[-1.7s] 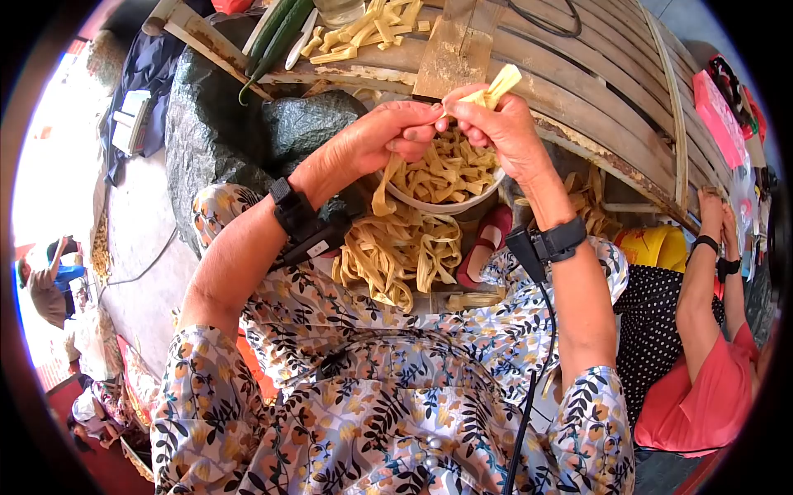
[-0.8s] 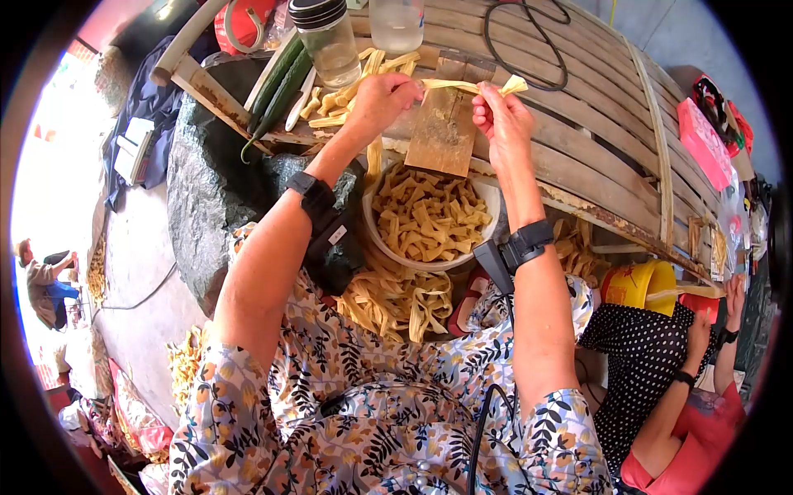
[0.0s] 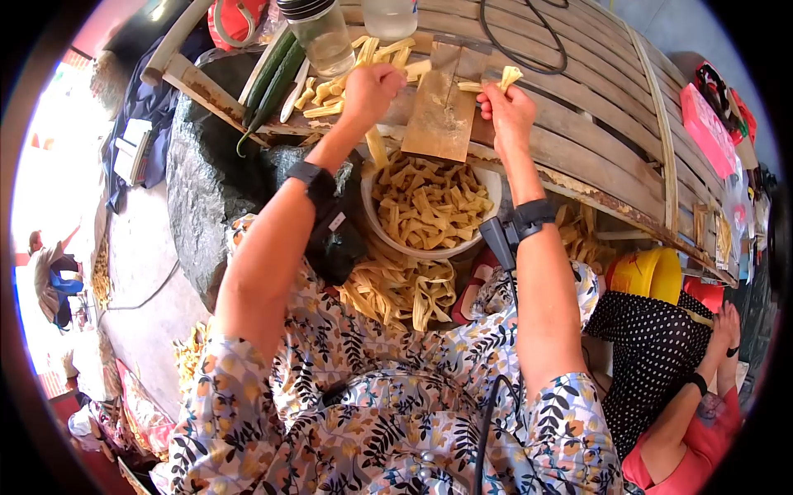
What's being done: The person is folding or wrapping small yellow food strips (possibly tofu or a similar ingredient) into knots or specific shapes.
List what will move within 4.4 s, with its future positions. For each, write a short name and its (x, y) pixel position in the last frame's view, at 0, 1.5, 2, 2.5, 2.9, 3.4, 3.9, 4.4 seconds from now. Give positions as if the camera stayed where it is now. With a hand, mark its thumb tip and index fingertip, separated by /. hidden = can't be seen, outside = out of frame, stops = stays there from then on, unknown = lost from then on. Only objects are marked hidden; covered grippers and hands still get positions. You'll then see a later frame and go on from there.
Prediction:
yellow tofu skin strip: (387, 89) (433, 164) (447, 160) (444, 163) (443, 158) (439, 168) (389, 154) (385, 162)
left hand: (401, 80)/(403, 86) (436, 168)/(445, 185) (431, 147)/(438, 152) (448, 164)/(440, 155) (423, 161)/(425, 182) (424, 171)/(426, 190) (385, 112)/(407, 109) (375, 112)/(392, 109)
right hand: (485, 83)/(483, 88) (454, 160)/(432, 142) (436, 162)/(438, 155) (452, 158)/(448, 152) (481, 141)/(473, 136) (461, 152)/(458, 157) (434, 172)/(442, 119) (416, 170)/(415, 155)

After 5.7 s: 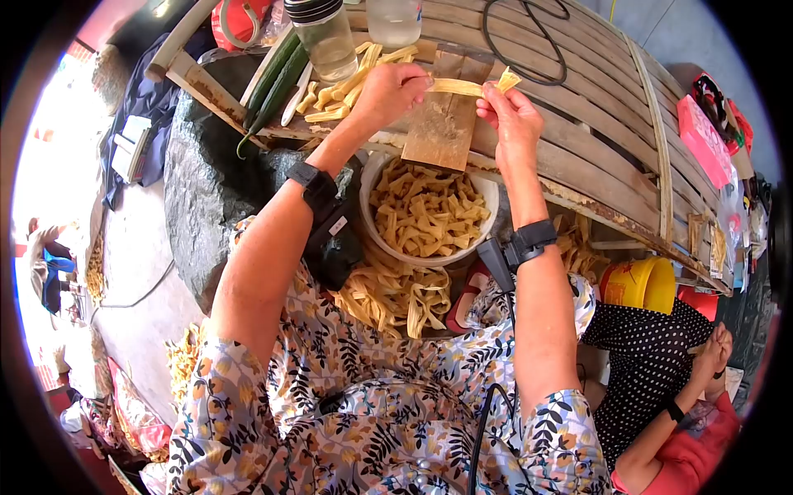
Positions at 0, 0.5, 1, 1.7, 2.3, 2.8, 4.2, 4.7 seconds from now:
yellow tofu skin strip: (446, 85) (445, 82) (377, 148) (422, 174) (438, 178) (425, 195) (434, 179) (425, 179)
left hand: (430, 83)/(428, 85) (427, 81)/(425, 85) (404, 111)/(415, 117) (432, 170)/(432, 183) (412, 152)/(440, 182) (425, 208)/(433, 207) (422, 184)/(425, 165) (414, 172)/(409, 174)
right hand: (490, 86)/(488, 84) (488, 82)/(485, 83) (479, 126)/(468, 131) (467, 153)/(462, 139) (441, 190)/(429, 188) (425, 186)/(431, 194) (449, 165)/(431, 165) (443, 179)/(431, 185)

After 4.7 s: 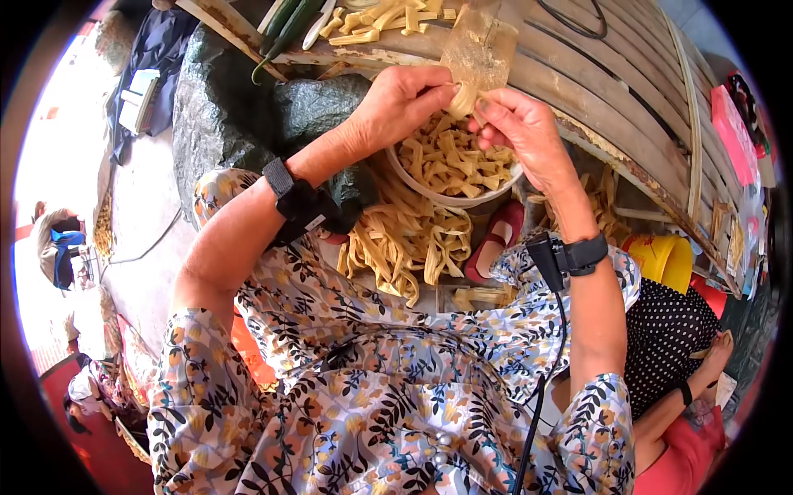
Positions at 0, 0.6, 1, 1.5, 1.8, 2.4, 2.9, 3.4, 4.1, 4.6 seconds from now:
yellow tofu skin strip: (462, 100) (448, 73) (446, 101) (475, 117) (468, 100) (468, 101) (443, 70) (458, 53) (471, 4) (462, 15)
left hand: (449, 91)/(444, 94) (419, 44)/(419, 72) (439, 76)/(443, 86) (474, 88)/(484, 97) (473, 94)/(486, 91) (482, 102)/(480, 103) (445, 72)/(448, 62) (452, 44)/(463, 46) (465, 0)/outside (461, 9)/(460, 6)
right hand: (485, 100)/(468, 108) (477, 106)/(467, 108) (476, 100)/(467, 98) (492, 66)/(489, 67) (504, 60)/(497, 61) (498, 56)/(484, 56) (453, 99)/(450, 97) (506, 63)/(498, 56) (513, 13)/(512, 10) (505, 21)/(503, 18)

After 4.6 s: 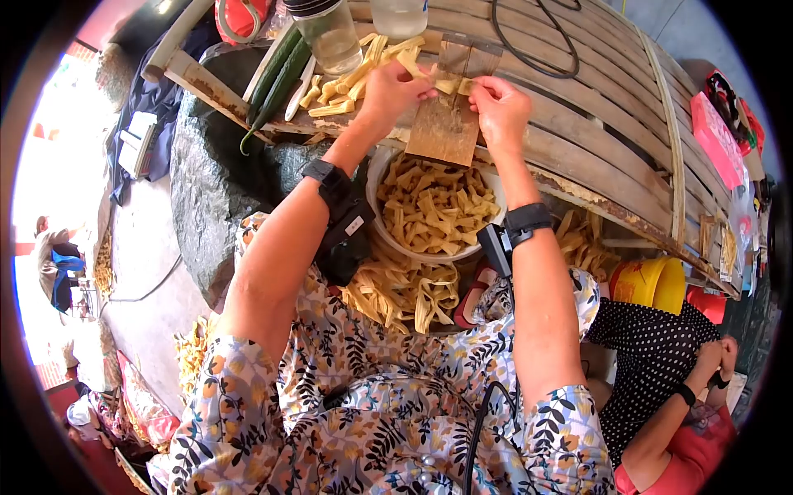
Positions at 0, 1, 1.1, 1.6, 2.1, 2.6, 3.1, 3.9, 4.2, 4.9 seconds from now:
long yellow tofu skin strip: hidden hidden hidden (382, 281) (420, 150) (432, 202) (429, 179) (426, 214) (408, 206) (445, 207)
left hand: (431, 77)/(432, 73) (402, 203)/(403, 200) (399, 204)/(398, 203) (399, 200)/(401, 203) (332, 108)/(340, 124) (431, 209)/(429, 201) (430, 186)/(437, 183) (417, 199)/(421, 202) (448, 175)/(457, 190) (448, 198)/(465, 220)
right hand: (474, 83)/(472, 80) (419, 273)/(418, 275) (415, 280)/(416, 280) (383, 288)/(391, 285) (472, 229)/(461, 221) (463, 223)/(457, 211) (477, 185)/(470, 176) (422, 244)/(420, 247) (450, 220)/(429, 210) (439, 207)/(437, 186)

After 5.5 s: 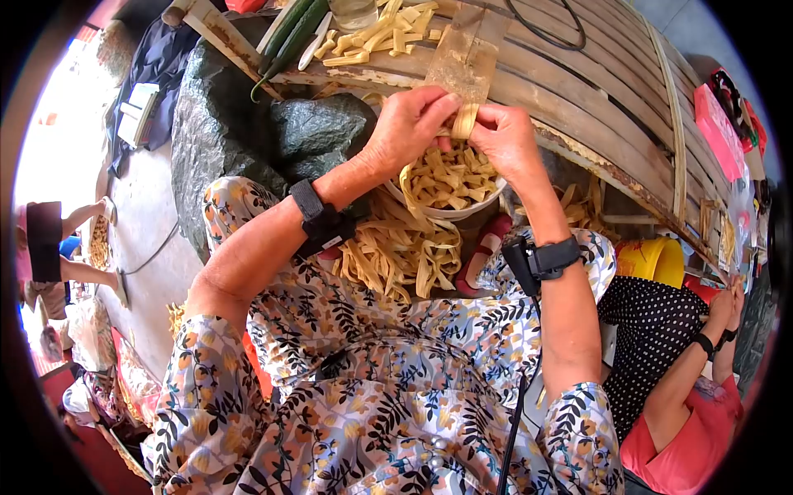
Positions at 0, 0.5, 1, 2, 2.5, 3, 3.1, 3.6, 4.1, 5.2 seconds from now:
long yellow tofu skin strip: (458, 126) (448, 127) (437, 133) (420, 87) (421, 120) (417, 109) (408, 100) (411, 48) (387, 103) (434, 91)
left hand: (460, 107)/(458, 109) (467, 98)/(475, 118) (455, 110)/(456, 132) (444, 67)/(442, 86) (475, 79)/(475, 91) (452, 76)/(465, 88) (451, 66)/(461, 78) (457, 26)/(450, 33) (446, 30)/(443, 35) (438, 90)/(447, 95)
right hand: (459, 123)/(459, 122) (519, 86)/(515, 79) (476, 107)/(469, 109) (488, 54)/(481, 59) (488, 54)/(486, 64) (481, 62)/(477, 59) (488, 53)/(484, 51) (509, 28)/(504, 32) (496, 43)/(495, 45) (501, 80)/(493, 65)

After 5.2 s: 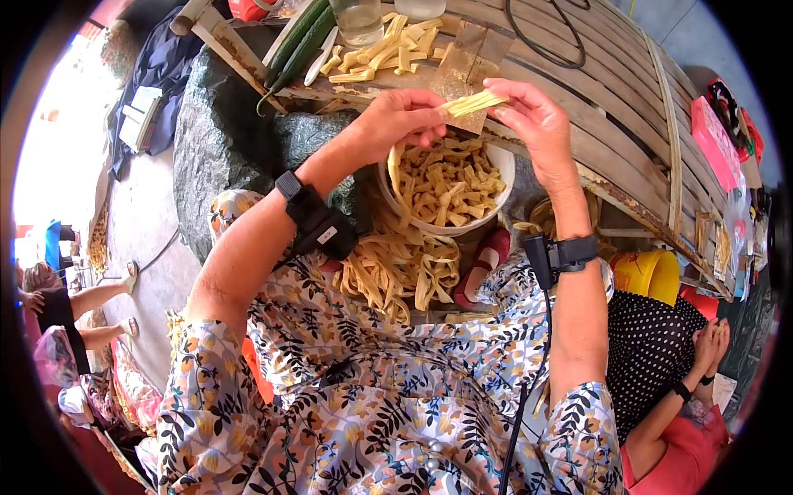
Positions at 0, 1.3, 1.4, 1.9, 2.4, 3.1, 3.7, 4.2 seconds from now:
long yellow tofu skin strip: (440, 114) (471, 123) (465, 121) (456, 124) (460, 125) (454, 78) (454, 46) (394, 83)
left hand: (444, 113)/(452, 117) (455, 119)/(463, 125) (451, 108)/(458, 118) (452, 113)/(450, 126) (442, 123)/(441, 144) (438, 80)/(438, 92) (443, 47)/(441, 56) (418, 73)/(421, 74)
right hand: (504, 104)/(497, 90) (469, 120)/(475, 103) (461, 127)/(462, 115) (466, 127)/(465, 119) (494, 112)/(487, 102) (507, 75)/(505, 85) (505, 53)/(501, 57) (485, 107)/(489, 106)

